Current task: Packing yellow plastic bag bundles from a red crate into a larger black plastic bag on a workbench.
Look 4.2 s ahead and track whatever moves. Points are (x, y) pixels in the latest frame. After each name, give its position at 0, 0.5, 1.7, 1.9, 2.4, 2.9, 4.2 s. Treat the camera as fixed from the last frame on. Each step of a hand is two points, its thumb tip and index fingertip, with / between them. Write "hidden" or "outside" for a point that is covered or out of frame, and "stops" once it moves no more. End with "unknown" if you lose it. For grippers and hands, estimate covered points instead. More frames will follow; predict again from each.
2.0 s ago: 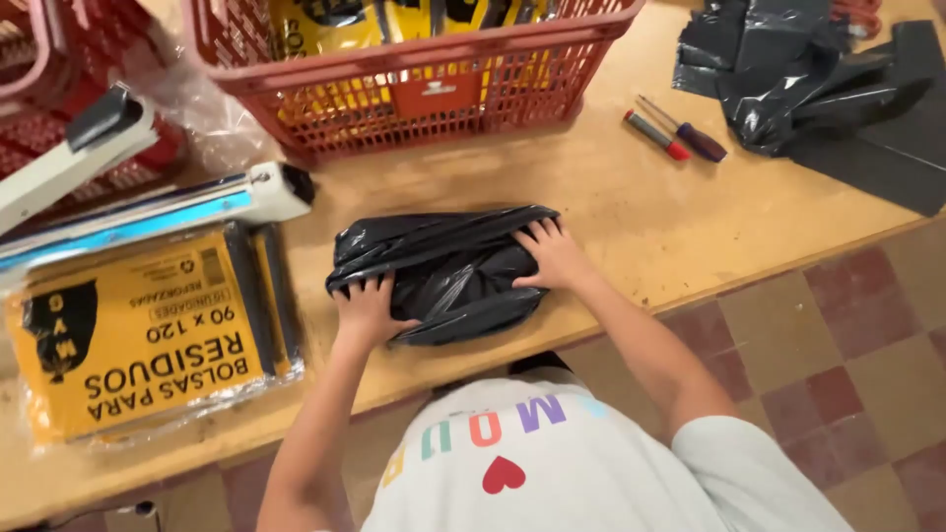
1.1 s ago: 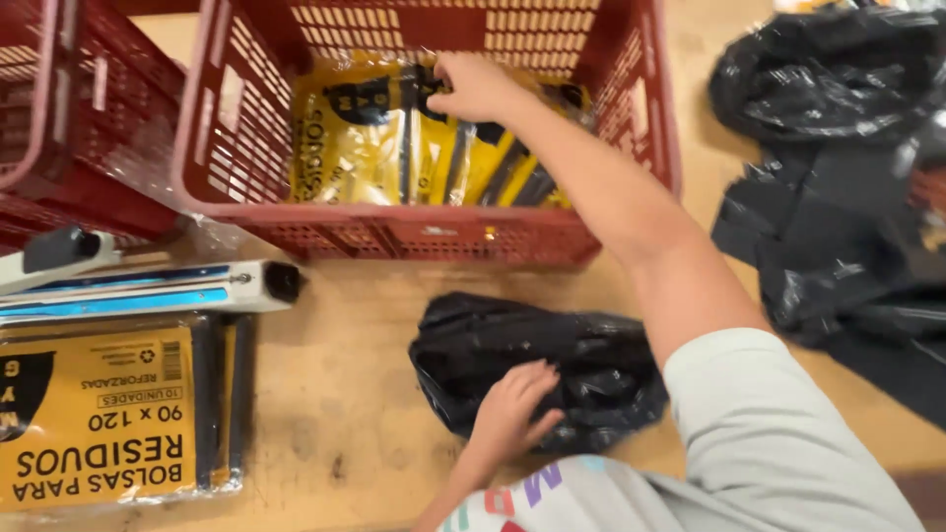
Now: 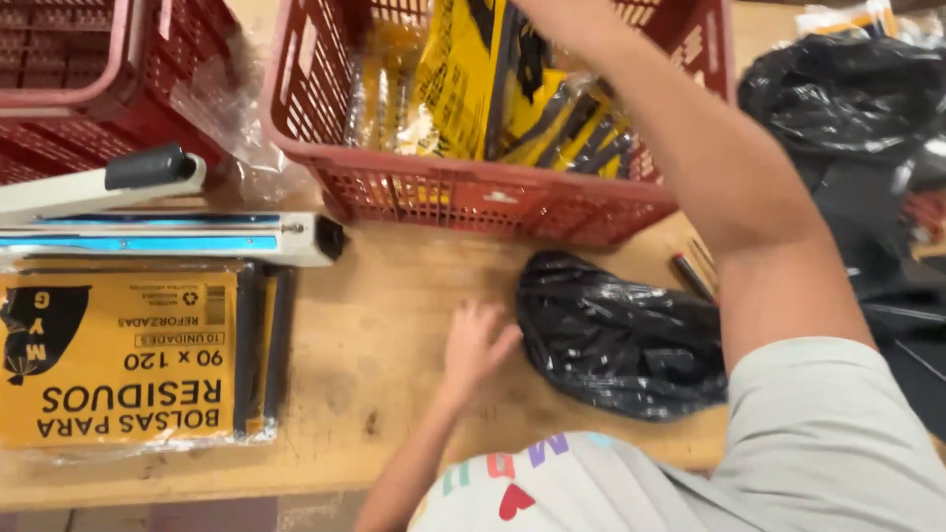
bundle of yellow 60x90 bag packs: (421, 173) (447, 288) (397, 369) (399, 369) (410, 371) (417, 370) (408, 369)
left hand: (517, 329)/(504, 308) (355, 284)/(399, 271) (464, 377)/(448, 330) (486, 402)/(471, 342) (432, 369)/(430, 331) (433, 355)/(415, 321) (406, 405)/(344, 352)

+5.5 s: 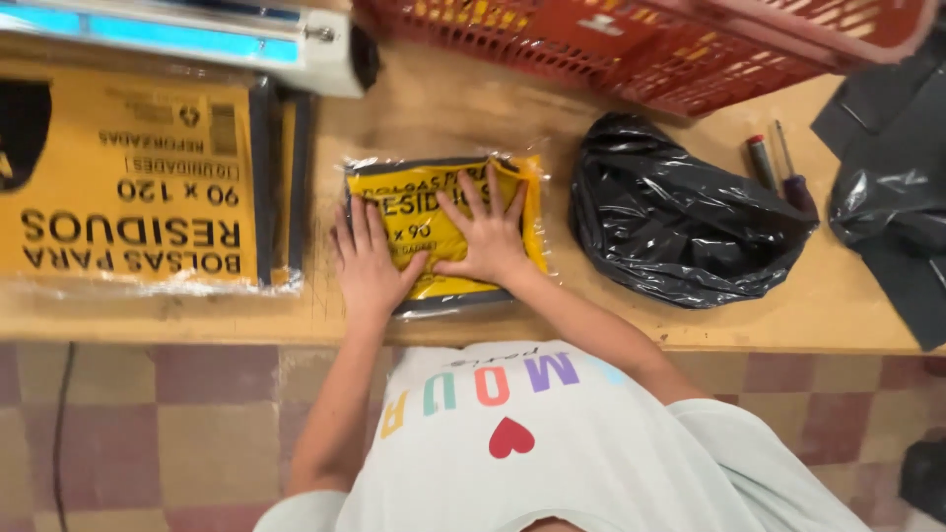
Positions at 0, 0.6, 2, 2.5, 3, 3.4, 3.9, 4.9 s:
bundle of yellow 60x90 bag packs: (440, 233) (443, 233) hidden hidden (506, 211) (404, 227) stops
bundle of yellow 60x90 bag packs: hidden outside outside outside outside outside (568, 137) (486, 240)
left hand: (426, 252)/(370, 204) (382, 246)/(363, 242) outside outside outside outside outside (385, 216)/(367, 210)
right hand: (432, 267)/(434, 192) (506, 242)/(529, 221) unknown

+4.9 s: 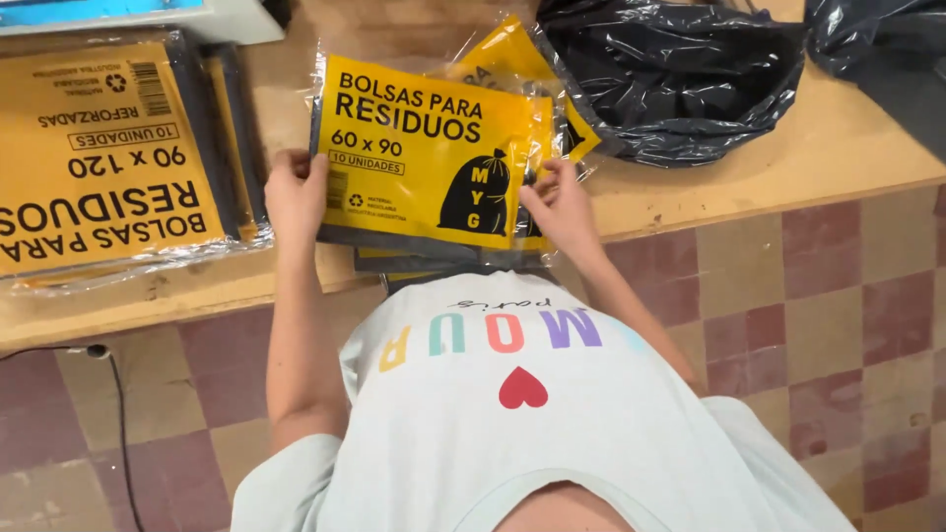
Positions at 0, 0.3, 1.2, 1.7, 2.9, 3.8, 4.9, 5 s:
bundle of yellow 60x90 bag packs: (436, 160) (467, 170) (479, 166) (479, 172) (513, 164) (439, 150) (437, 149) (444, 166)
left hand: (328, 156)/(312, 156) (389, 198)/(380, 204) (394, 201)/(378, 193) (417, 214)/(390, 215) (448, 218)/(436, 219) (377, 163)/(332, 160) (363, 175)/(312, 144) (358, 225)/(314, 132)
right hand: (519, 193)/(543, 167) (525, 184)/(536, 167) (525, 184)/(544, 153) (544, 184)/(543, 138) (556, 162)/(566, 116) (491, 134)/(530, 71) (455, 123)/(423, 96) (492, 78)/(400, 102)

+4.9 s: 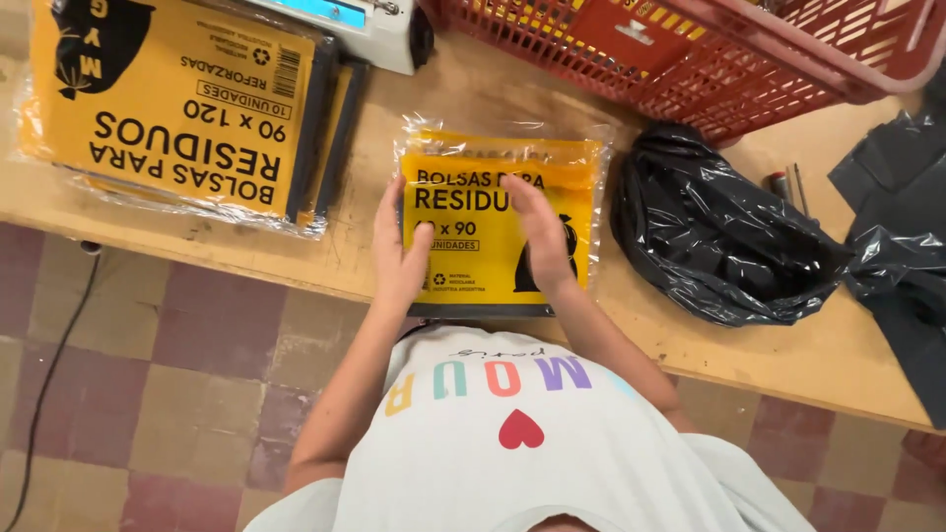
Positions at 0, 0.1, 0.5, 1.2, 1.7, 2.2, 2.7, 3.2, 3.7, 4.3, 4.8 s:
left hand: (429, 221)/(398, 178) (419, 277)/(411, 178) (493, 348)/(442, 175) (194, 275)/(312, 141) (171, 250)/(278, 146) (40, 296)/(119, 162) (24, 330)/(89, 190) (466, 225)/(422, 160) (448, 205)/(443, 184) (468, 221)/(439, 171) (465, 218)/(441, 176)
right hand: (527, 214)/(507, 177) (572, 189)/(487, 175) (561, 158)/(392, 137) (538, 167)/(306, 164) (562, 177)/(326, 182) (570, 179)/(345, 168) (689, 237)/(606, 114) (459, 250)/(486, 168) (481, 209)/(482, 207) (470, 219)/(472, 186) (468, 217)/(469, 185)

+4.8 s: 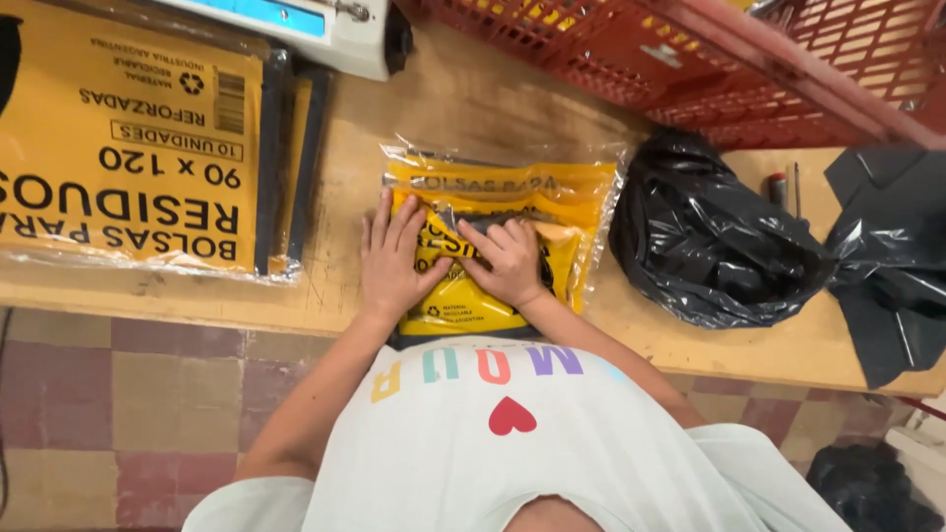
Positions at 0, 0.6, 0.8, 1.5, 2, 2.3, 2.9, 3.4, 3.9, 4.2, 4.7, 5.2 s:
bundle of yellow 60x90 bag packs: (491, 244) (489, 249) (485, 251) (489, 256) (486, 254) (485, 253) (487, 254) (479, 253) (501, 251) (498, 265) (502, 248) (518, 249)
left hand: (454, 259)/(425, 210) (481, 313)/(448, 234) (478, 314)/(447, 240) (453, 282)/(398, 221) (438, 266)/(404, 223) (439, 262)/(404, 219) (468, 294)/(463, 243) (398, 284)/(381, 285) (429, 299)/(417, 289) (437, 303)/(415, 302) (428, 287)/(408, 282) (446, 286)/(428, 276)
right hand: (458, 256)/(458, 223) (481, 324)/(483, 252) (481, 325)/(480, 255) (484, 309)/(483, 252) (497, 285)/(483, 249) (496, 286)/(483, 246) (483, 301)/(485, 258) (556, 284)/(587, 266) (585, 274)/(582, 268) (562, 284)/(567, 272) (564, 268)/(581, 248) (566, 274)/(577, 254)

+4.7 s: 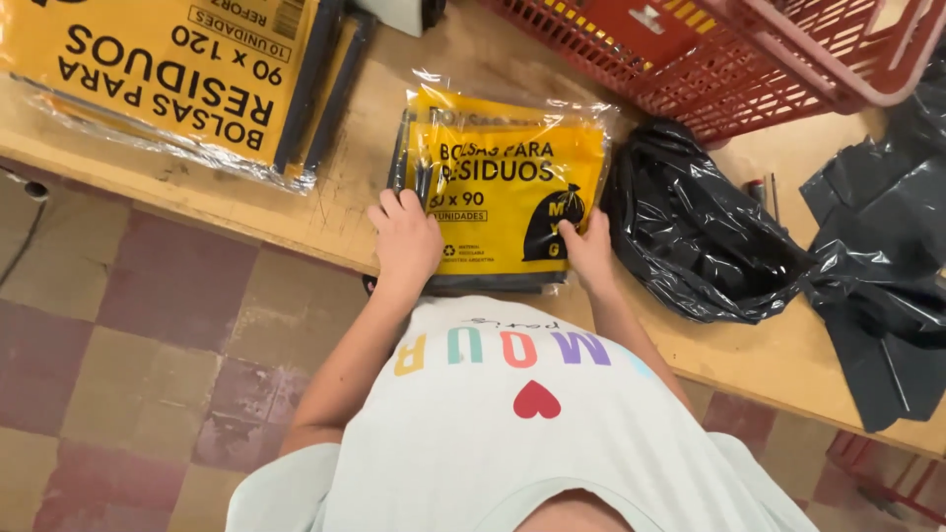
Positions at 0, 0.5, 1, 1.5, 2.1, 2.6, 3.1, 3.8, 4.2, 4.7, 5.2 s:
bundle of yellow 60x90 bag packs: (503, 199) (517, 195) (513, 195) (513, 191) (493, 207) (482, 191) (483, 187) (491, 182) (491, 183) (505, 174) (505, 174)
bundle of yellow 60x90 bag packs: hidden hidden hidden hidden hidden outside outside outside outside outside (579, 48)
left hand: (429, 223)/(411, 210) (447, 211)/(431, 205) (451, 202)/(434, 180) (456, 193)/(423, 157) (445, 204)/(408, 178) (438, 175)/(396, 159) (423, 175)/(395, 163) (428, 181)/(397, 176) (428, 176)/(396, 166) (443, 154)/(394, 110) (476, 117)/(464, 76)
right hand: (558, 224)/(575, 211) (559, 221)/(571, 208) (548, 219)/(566, 208) (552, 207)/(575, 195) (521, 210)/(544, 214) (556, 188)/(571, 186) outside outside outside unknown

